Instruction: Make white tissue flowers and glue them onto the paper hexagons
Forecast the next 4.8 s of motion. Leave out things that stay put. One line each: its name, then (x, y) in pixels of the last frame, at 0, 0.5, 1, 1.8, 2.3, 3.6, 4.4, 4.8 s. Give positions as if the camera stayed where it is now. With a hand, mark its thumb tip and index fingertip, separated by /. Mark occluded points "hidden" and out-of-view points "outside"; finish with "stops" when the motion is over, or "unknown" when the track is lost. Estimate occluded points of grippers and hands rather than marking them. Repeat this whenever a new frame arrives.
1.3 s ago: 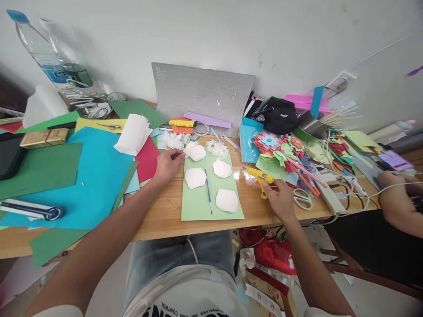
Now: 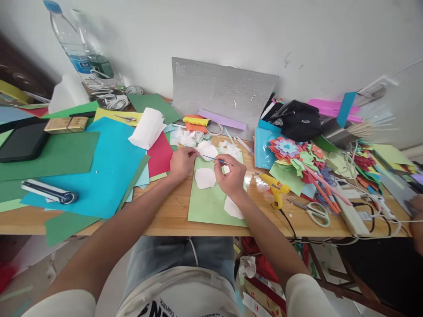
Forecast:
right hand: (219, 161)/(215, 161) (216, 162)/(213, 161) (215, 163)/(212, 161) (214, 163)/(210, 162) (210, 166)/(204, 164) stops

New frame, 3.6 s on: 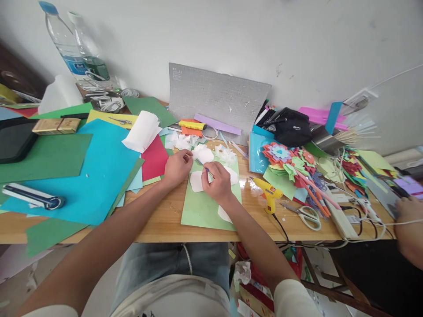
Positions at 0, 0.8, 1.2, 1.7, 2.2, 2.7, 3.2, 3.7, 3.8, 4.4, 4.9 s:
thin blue stick: (207, 170) (205, 169) (205, 169) (208, 168) (243, 164) (249, 183) (236, 189) (219, 197) stops
left hand: (191, 159)/(192, 158) (192, 159)/(194, 158) (192, 161)/(194, 160) (192, 161)/(194, 161) (190, 161)/(192, 155) (216, 182)/(216, 183) (180, 143)/(175, 146) (132, 269)/(156, 251) (138, 267)/(152, 268) (167, 143)/(166, 143) (167, 144)/(167, 145)
right hand: (206, 171)/(202, 170) (206, 171)/(201, 170) (206, 172)/(201, 170) (210, 172)/(205, 170) (251, 164)/(247, 168) (253, 180)/(250, 185) (233, 198)/(228, 191) (219, 203)/(210, 199) stops

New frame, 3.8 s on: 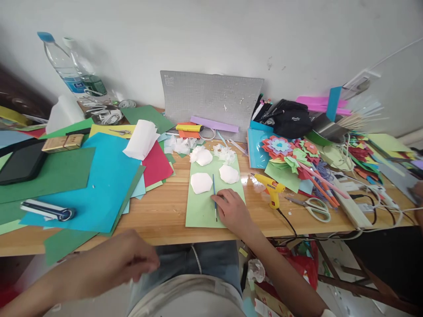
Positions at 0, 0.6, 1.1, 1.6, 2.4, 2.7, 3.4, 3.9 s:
small white tissue petal: hidden (169, 145) (169, 146) (196, 161) (203, 171) (200, 170) stops
left hand: (145, 270)/(159, 270) (166, 148)/(165, 149) (166, 150)/(166, 150) (201, 157)/(195, 159) (204, 169)/(200, 164) (201, 168)/(198, 163) stops
right hand: (221, 203)/(211, 200) (221, 203)/(211, 199) (223, 202)/(211, 199) (216, 173)/(213, 167) (207, 170)/(205, 168) (207, 173)/(200, 172) (204, 172)/(199, 171) (205, 175)/(199, 170)

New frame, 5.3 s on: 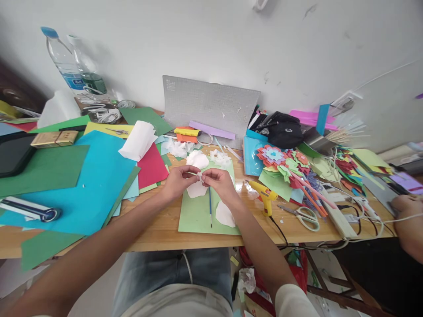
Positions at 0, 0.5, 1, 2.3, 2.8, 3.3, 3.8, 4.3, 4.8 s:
yellow hot glue gun: (266, 194) (266, 194) (266, 194) (266, 194) (266, 194) (266, 194) (266, 194) (210, 173) (207, 169)
small white tissue petal: (200, 177) (202, 176) (201, 177) (200, 172) (192, 167) (192, 160) (189, 167) stops
left hand: (202, 178)/(200, 173) (203, 177)/(201, 175) (202, 175)/(201, 175) (205, 175)/(201, 178) (196, 170)/(192, 172) (193, 163)/(192, 163) (189, 168)/(188, 169) (186, 173)/(188, 175) (187, 173)/(188, 175)
right hand: (201, 176)/(202, 177) (203, 174)/(203, 173) (205, 176)/(204, 175) (203, 172)/(203, 175) (236, 170)/(231, 170) (268, 209)/(273, 205) (260, 200)/(264, 202) (209, 178)/(212, 181) (206, 175)/(208, 179)

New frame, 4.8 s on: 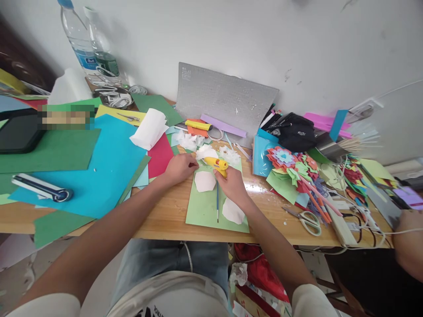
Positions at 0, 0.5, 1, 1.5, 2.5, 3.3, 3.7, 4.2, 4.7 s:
yellow hot glue gun: (217, 165) (216, 165) (215, 166) (216, 167) (272, 185) (271, 197) stops
thin blue stick: (217, 200) (217, 200) (217, 200) (217, 200) (217, 200) (217, 200) (217, 200) (223, 194) (220, 163)
right hand: (215, 170)/(217, 174) (215, 171)/(217, 174) (215, 171)/(217, 175) (215, 172)/(217, 173) (265, 189)/(264, 187) (287, 207)/(290, 209) (229, 194)/(223, 192) (226, 191)/(223, 194) (214, 164)/(212, 164)

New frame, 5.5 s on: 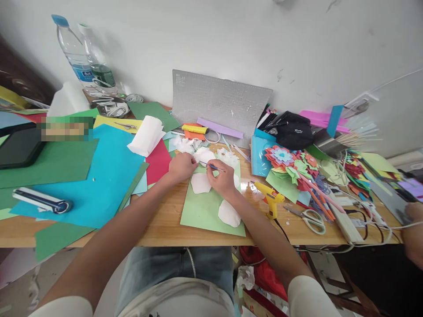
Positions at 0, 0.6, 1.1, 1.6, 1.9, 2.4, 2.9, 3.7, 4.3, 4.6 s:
thin blue stick: (213, 166) (210, 169) (209, 171) (211, 169) (211, 170) (210, 180) (213, 202) stops
left hand: (195, 164)/(194, 166) (195, 163)/(193, 166) (193, 169)/(193, 166) (192, 170)/(193, 175) stops
right hand: (210, 168)/(207, 167) (208, 169)/(205, 170) (207, 171)/(203, 170) (210, 170)/(206, 169) (209, 170)/(205, 169) (211, 178)/(206, 179) (218, 200)/(212, 199) (224, 205)/(217, 200) (224, 207)/(217, 203) (231, 198)/(224, 194)

